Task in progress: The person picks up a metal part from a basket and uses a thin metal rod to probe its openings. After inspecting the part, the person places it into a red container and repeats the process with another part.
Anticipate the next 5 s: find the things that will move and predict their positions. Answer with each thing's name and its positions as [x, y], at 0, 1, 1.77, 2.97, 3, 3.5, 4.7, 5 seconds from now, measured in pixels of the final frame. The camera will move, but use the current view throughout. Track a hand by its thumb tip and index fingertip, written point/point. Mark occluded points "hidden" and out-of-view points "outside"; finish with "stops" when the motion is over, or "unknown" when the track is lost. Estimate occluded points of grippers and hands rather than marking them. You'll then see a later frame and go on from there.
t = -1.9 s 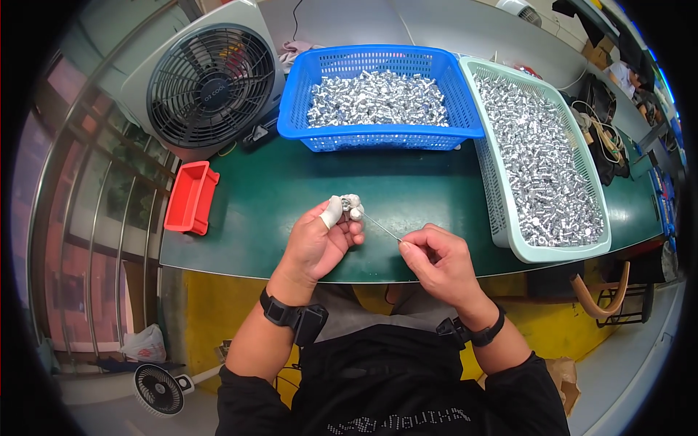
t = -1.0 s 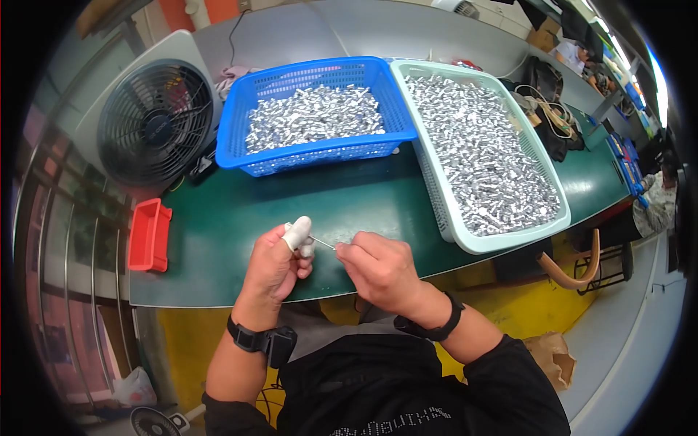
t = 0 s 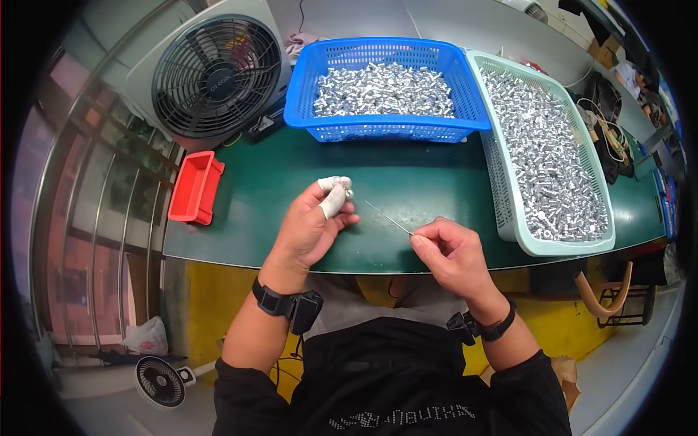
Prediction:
thin metal rod: [389, 218] [380, 224] [378, 221] [392, 232] [391, 231] [391, 229] [361, 237] [367, 241]
small silver metal part: [348, 193] [357, 205] [355, 204] [334, 218] [334, 217] [314, 206] [329, 217] [338, 228]
left hand: [339, 195]/[347, 185] [347, 203]/[357, 196] [346, 202]/[352, 194] [326, 225]/[330, 216] [325, 225]/[330, 216] [307, 211]/[316, 197] [322, 221]/[331, 208] [332, 230]/[339, 216]
right hand: [417, 243]/[417, 245] [402, 244]/[403, 245] [399, 240]/[394, 241] [413, 245]/[412, 246] [413, 246]/[412, 246] [416, 247]/[414, 246] [386, 253]/[385, 251] [394, 254]/[391, 253]

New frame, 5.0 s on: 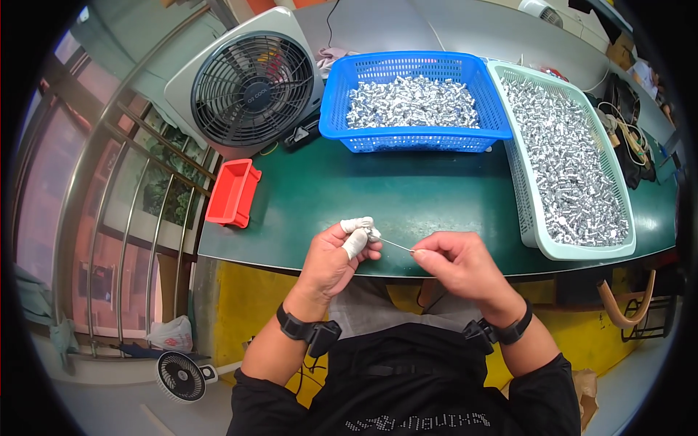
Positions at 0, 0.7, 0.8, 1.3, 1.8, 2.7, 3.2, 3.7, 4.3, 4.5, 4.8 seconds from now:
thin metal rod: [397, 245] [428, 235] [427, 235] [433, 231] [438, 235] [450, 232] [462, 246] [476, 262] [664, 248] [654, 203] [629, 165]
small silver metal part: [370, 233] [358, 233] [357, 231] [357, 223] [383, 219] [396, 233] [423, 251] [436, 276] [650, 265] [648, 219] [630, 181]
left hand: [365, 235]/[371, 222] [349, 233]/[352, 224] [352, 241]/[356, 232] [352, 232]/[361, 215] [384, 230]/[386, 210] [394, 248]/[394, 226] [419, 267]/[420, 242] [430, 291]/[439, 277] [444, 277]/[456, 263] [443, 279]/[457, 268] [451, 287]/[456, 267]
right hand: [422, 257]/[419, 257] [449, 247]/[446, 246] [450, 249]/[447, 247] [457, 251]/[453, 248] [459, 252]/[455, 249] [452, 253]/[448, 248] [432, 259]/[422, 255] [445, 291]/[440, 282] [649, 268]/[650, 265] [648, 223]/[650, 221] [631, 184]/[632, 181]

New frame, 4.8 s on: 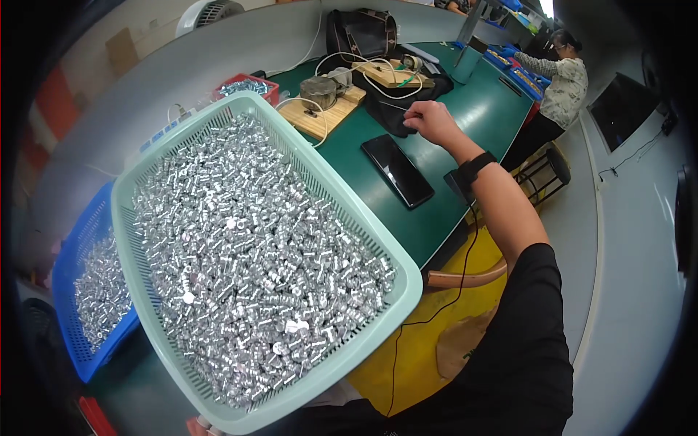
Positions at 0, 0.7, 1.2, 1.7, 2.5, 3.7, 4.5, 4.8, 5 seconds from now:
thin metal rod: [394, 106] [388, 123] [388, 117] [390, 112] hidden [234, 421] [203, 410] [207, 387] [202, 384]
small silver metal part: [406, 123] hidden hidden hidden [460, 216] outside outside outside outside
left hand: [233, 431]/[221, 417] outside/[215, 419] [231, 435]/[218, 419] [230, 435]/[218, 418] [230, 433]/[223, 425] outside outside outside outside/[164, 435]
right hand: [408, 126]/[410, 120] [402, 133]/[403, 128] [401, 132]/[402, 129] [401, 128]/[404, 124] [467, 214]/[460, 216] outside [230, 425]/[216, 420] [224, 405]/[220, 402] [224, 405]/[219, 399]

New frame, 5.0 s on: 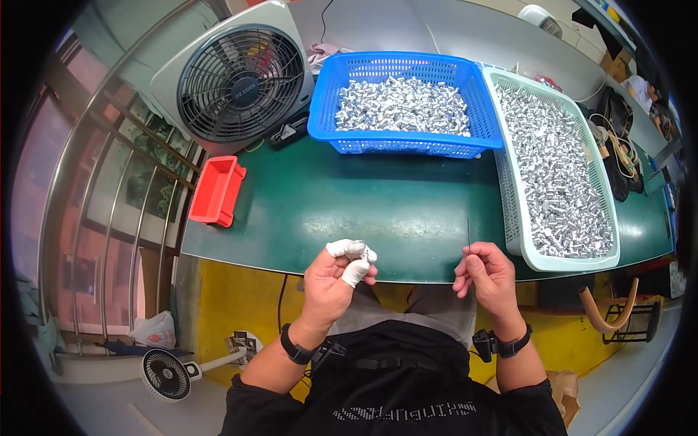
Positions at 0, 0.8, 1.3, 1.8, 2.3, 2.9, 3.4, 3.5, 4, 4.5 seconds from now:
thin metal rod: [469, 232] [467, 229] [434, 259] [406, 262] [410, 260] [415, 258] [413, 257] [414, 258] stops
small silver metal part: [365, 255] [378, 254] [375, 251] [378, 253] [378, 255] [382, 255] [384, 258] stops
left hand: [365, 265]/[362, 249] [379, 266]/[372, 249] [379, 265]/[374, 246] [380, 266]/[376, 246] [381, 268]/[376, 247] [387, 269]/[388, 249] [390, 272]/[392, 253] stops
right hand: [471, 260]/[465, 254] [469, 260]/[466, 250] [456, 272]/[452, 269] [438, 273]/[437, 269] unknown

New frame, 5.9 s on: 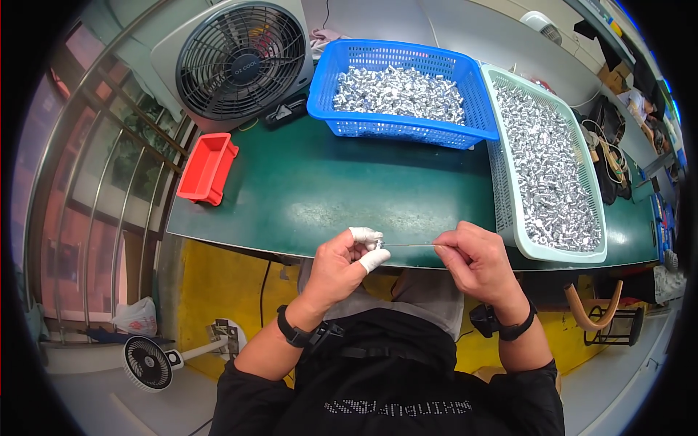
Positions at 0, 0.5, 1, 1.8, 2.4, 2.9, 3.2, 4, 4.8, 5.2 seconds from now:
right hand: [444, 250]/[443, 249] [442, 251]/[441, 248] [438, 250]/[437, 247] [434, 257]/[433, 255] [431, 257]/[429, 253] [429, 257]/[425, 254] [429, 255]/[426, 252] [430, 256]/[427, 253] [435, 252]/[431, 250] [437, 253]/[432, 251]

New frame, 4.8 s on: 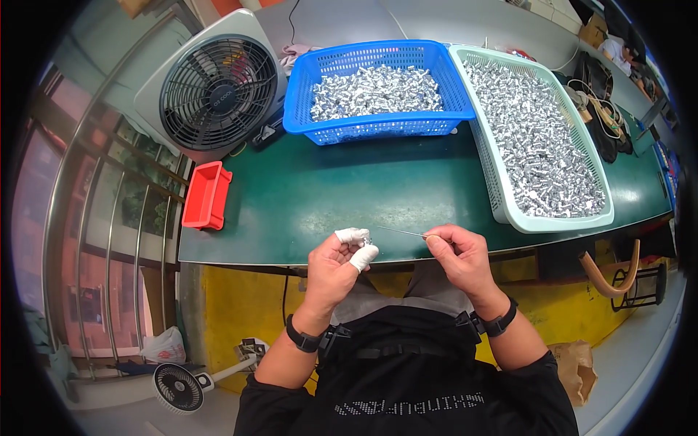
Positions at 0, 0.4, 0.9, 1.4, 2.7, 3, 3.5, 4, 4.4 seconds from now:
thin metal rod: [401, 231] [401, 232] [400, 233] hidden [402, 236] [411, 232] [460, 228] [475, 254] [496, 257]
small silver metal part: [365, 240] [365, 238] [357, 230] [346, 227] [324, 219] [310, 195] hidden hidden hidden
left hand: [371, 252]/[365, 237] [371, 251]/[360, 226] [356, 241]/[354, 221] [340, 234]/[346, 219] [319, 223]/[319, 214] [316, 203]/[314, 193] [360, 219]/[342, 161] [422, 309]/[417, 240] [428, 260]/[428, 224]

